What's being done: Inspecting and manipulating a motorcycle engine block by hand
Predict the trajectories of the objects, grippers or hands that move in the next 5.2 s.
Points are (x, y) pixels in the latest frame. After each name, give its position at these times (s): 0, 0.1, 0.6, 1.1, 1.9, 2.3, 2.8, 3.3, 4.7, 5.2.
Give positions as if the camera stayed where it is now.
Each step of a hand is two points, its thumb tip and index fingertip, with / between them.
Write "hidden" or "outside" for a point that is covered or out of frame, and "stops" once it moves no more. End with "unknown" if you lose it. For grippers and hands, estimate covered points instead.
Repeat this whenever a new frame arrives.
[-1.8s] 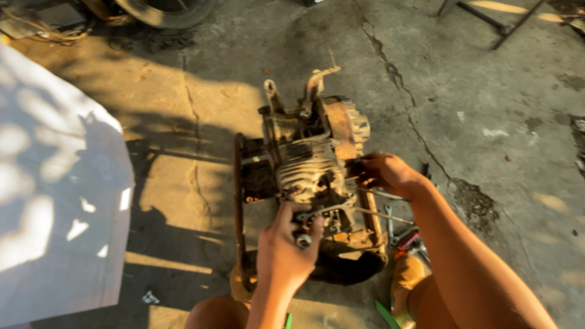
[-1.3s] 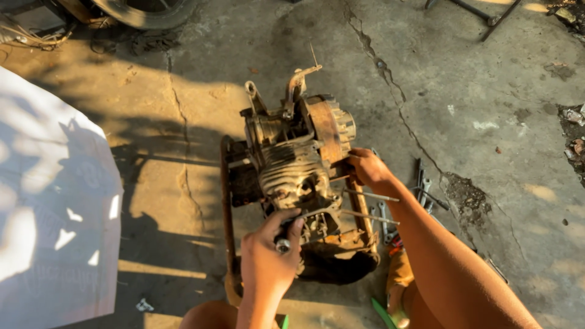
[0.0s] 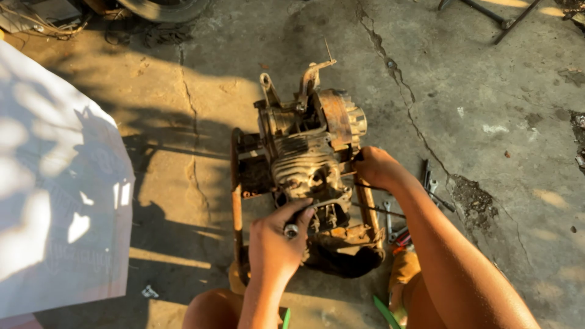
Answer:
right hand: (356, 166)/(361, 167) (357, 163)/(364, 167) (354, 133)/(353, 129) (362, 160)/(373, 156) (367, 157)/(356, 161) (359, 142)/(345, 137) (348, 157)/(353, 156) (352, 152)/(354, 161) (366, 141)/(364, 151) (359, 149)/(355, 166)

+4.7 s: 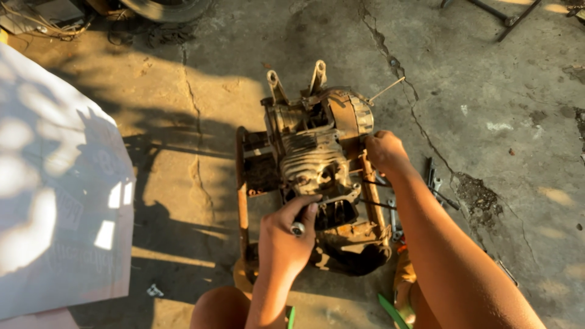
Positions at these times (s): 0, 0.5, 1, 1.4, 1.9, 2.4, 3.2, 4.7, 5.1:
chrome ring wrench: (298, 229) (300, 228) (300, 230) (301, 227) (300, 226) (300, 229) (299, 227) (330, 264) (333, 261)
left hand: (313, 210)/(317, 197) (315, 209)/(319, 196) (316, 211)/(320, 199) (314, 203)/(324, 197) (312, 202)/(324, 198) (314, 210)/(319, 199) (316, 209)/(318, 196) (326, 259)/(317, 228) (328, 257)/(315, 227)
right hand: (372, 142)/(370, 152) (364, 150)/(361, 167) (365, 145)/(376, 158) (378, 110)/(376, 127) (369, 158)/(372, 163) (360, 148)/(355, 152) (390, 125)/(387, 119) (340, 249)/(343, 214) (338, 245)/(345, 218)

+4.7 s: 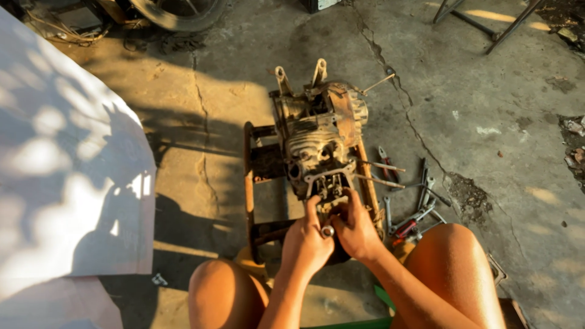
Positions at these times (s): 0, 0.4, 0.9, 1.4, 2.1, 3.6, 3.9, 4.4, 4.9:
chrome ring wrench: (327, 231) (330, 229) (332, 223) (328, 219) (328, 221) (316, 217) stops
left hand: (324, 228)/(316, 199) (325, 227)/(315, 199) (327, 223)/(314, 199) (322, 221)/(318, 210) (327, 223)/(319, 202) (326, 217)/(319, 199) (321, 202)/(317, 197) stops
right hand: (336, 221)/(340, 190) (335, 217)/(341, 193) (337, 220)/(338, 192) (336, 218)/(336, 204) (320, 214)/(321, 197) (329, 210)/(332, 191) (330, 208)/(334, 187) (329, 215)/(335, 186) (331, 208)/(334, 190)

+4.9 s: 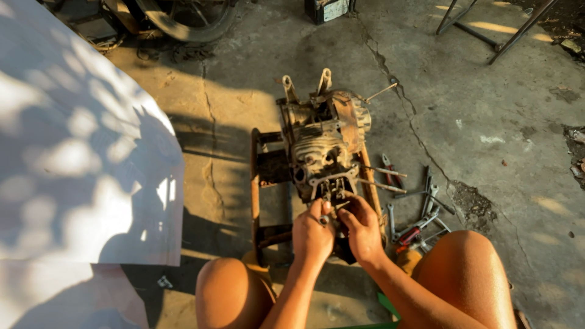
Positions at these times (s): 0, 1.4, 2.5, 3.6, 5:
chrome ring wrench: (324, 220) (323, 225) (300, 227) (324, 215) (327, 217)
left hand: (327, 205)/(327, 207) (327, 214)/(324, 206) (306, 207)/(333, 208) (312, 206)/(310, 207) (320, 208)/(316, 206)
right hand: (338, 212)/(341, 194) (333, 223)/(340, 194) (327, 240)/(331, 233) (338, 223)/(337, 225) (324, 224)/(322, 230)

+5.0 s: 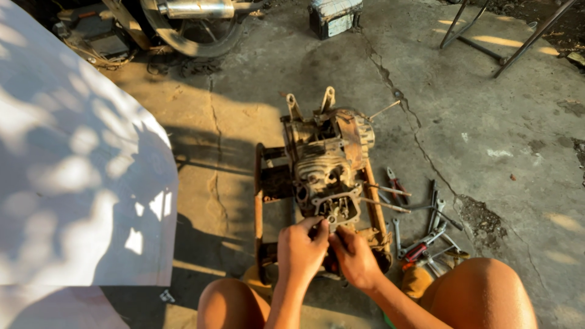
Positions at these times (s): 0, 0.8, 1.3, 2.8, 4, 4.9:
chrome ring wrench: (333, 233) (340, 258) (338, 254) (375, 221) (333, 250) (335, 245)
left hand: (326, 224)/(322, 221) (324, 227)/(326, 225) (332, 227)/(321, 223) (326, 235)/(320, 247) (328, 227)/(328, 215) (325, 220)/(332, 214)
right hand: (330, 239)/(327, 245) (336, 235)/(330, 245) (335, 233)/(326, 239) (393, 208)/(381, 208) (327, 233)/(319, 234) (326, 230)/(319, 230)

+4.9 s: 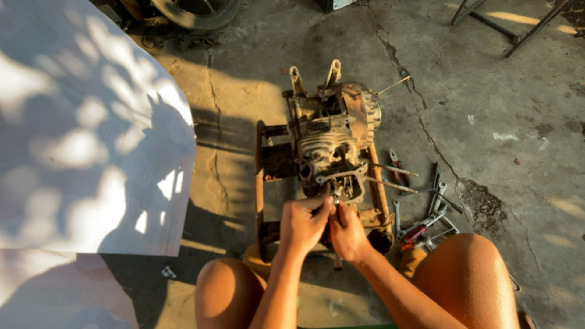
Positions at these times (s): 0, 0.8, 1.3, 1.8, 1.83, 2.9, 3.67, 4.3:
left hand: (328, 203)/(335, 197) (322, 189)/(318, 184) (322, 191)/(315, 190) (323, 191)/(314, 192) (323, 191)/(314, 193) (325, 192)/(315, 195) (324, 191)/(313, 173) (328, 192)/(327, 179)
right hand: (328, 213)/(321, 213) (328, 222)/(318, 211) (324, 216)/(318, 218) (323, 210)/(323, 223) (323, 211)/(323, 223) (325, 208)/(322, 227) (323, 207)/(322, 226) (328, 206)/(330, 230)

